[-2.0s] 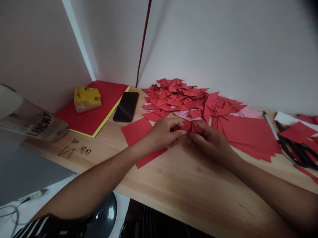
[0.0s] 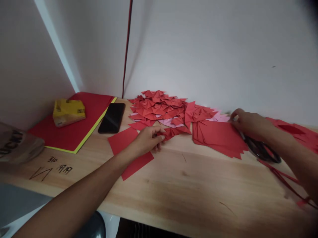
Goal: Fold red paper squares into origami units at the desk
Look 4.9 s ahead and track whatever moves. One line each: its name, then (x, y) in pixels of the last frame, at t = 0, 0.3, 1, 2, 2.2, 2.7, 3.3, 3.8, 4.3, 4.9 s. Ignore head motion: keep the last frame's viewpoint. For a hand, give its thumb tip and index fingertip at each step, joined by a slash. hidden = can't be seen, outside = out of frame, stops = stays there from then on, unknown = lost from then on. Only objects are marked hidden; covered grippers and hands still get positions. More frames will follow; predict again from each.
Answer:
folded red origami unit: (170, 134) (170, 133) (171, 133) (168, 141) stops
white pen with black end: (238, 128) (244, 118) (221, 112) (198, 144) (198, 144) (197, 144) stops
left hand: (165, 137)/(166, 138) (165, 137)/(166, 138) (165, 138)/(166, 137) (163, 144)/(168, 143) stops
right hand: (229, 118)/(232, 119) (238, 107)/(236, 106) (228, 107)/(202, 121) (175, 140)/(175, 142) (174, 140)/(174, 142) (174, 140)/(173, 142) stops

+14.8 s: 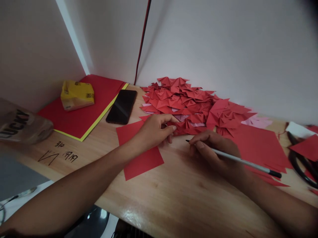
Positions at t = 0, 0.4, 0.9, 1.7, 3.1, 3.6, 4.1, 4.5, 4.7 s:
folded red origami unit: (185, 126) (172, 111) (177, 119) (176, 123) (180, 125) (183, 128) stops
white pen with black end: (234, 158) (232, 158) (232, 158) (231, 158) (227, 157) (224, 155) (224, 156) (225, 156) (228, 157)
left hand: (176, 128)/(180, 127) (163, 116)/(170, 107) (167, 121)/(173, 119) (161, 120)/(171, 121) (166, 125)/(176, 125) (173, 129)/(179, 131) stops

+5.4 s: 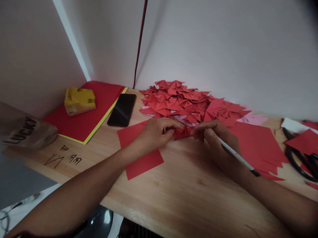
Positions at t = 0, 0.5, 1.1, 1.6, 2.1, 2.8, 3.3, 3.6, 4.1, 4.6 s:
folded red origami unit: (183, 132) (183, 133) (174, 119) (163, 109) (163, 105) (156, 108) hidden hidden hidden hidden
white pen with black end: (234, 153) (213, 145) (214, 147) (213, 147) (213, 148) (205, 160) (197, 163) (189, 160) (175, 154) (258, 135)
red paper square: (142, 157) (142, 157) (142, 157) (142, 157) (142, 157) (142, 157) (142, 157) (142, 157) (140, 160) (188, 220)
left hand: (171, 131)/(186, 130) (172, 134)/(184, 131) (161, 120)/(170, 120) (154, 108)/(159, 106) (157, 111)/(160, 100) (149, 105)/(154, 104) (118, 138)/(126, 136) (119, 158)/(127, 154) (138, 168)/(145, 162) outside/(193, 227)
right hand: (204, 129)/(196, 130) (191, 133)/(191, 124) (193, 132)/(191, 126) (193, 132)/(190, 127) (193, 132)/(188, 128) (190, 146)/(180, 142) (186, 152)/(174, 150) (183, 148)/(171, 146) (172, 140)/(162, 139) (268, 127)/(252, 118)

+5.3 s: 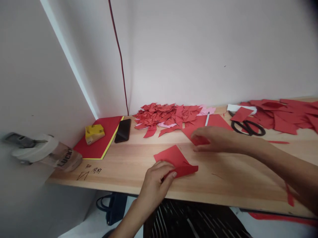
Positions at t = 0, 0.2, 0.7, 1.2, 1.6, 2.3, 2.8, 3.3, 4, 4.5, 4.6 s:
red paper square: (175, 163) (175, 163) (169, 157) (169, 156) (170, 156) (168, 153) stops
left hand: (176, 172)/(179, 177) (176, 174)/(179, 177) (175, 170)/(178, 171) (170, 173)/(174, 170) (168, 172)/(172, 172) (165, 157)/(167, 159) (163, 157)/(167, 149) (163, 158)/(168, 150) (162, 157)/(169, 151) (183, 178)/(183, 161) (188, 184)/(183, 162)
right hand: (196, 144)/(196, 142) (212, 136)/(214, 143) (186, 162)/(185, 158) (189, 161)/(182, 158) (186, 161)/(179, 146) (186, 151)/(190, 154) (187, 149)/(193, 156) (189, 151)/(189, 156) (193, 158)/(178, 155) (194, 164)/(184, 161) (194, 164)/(186, 165)

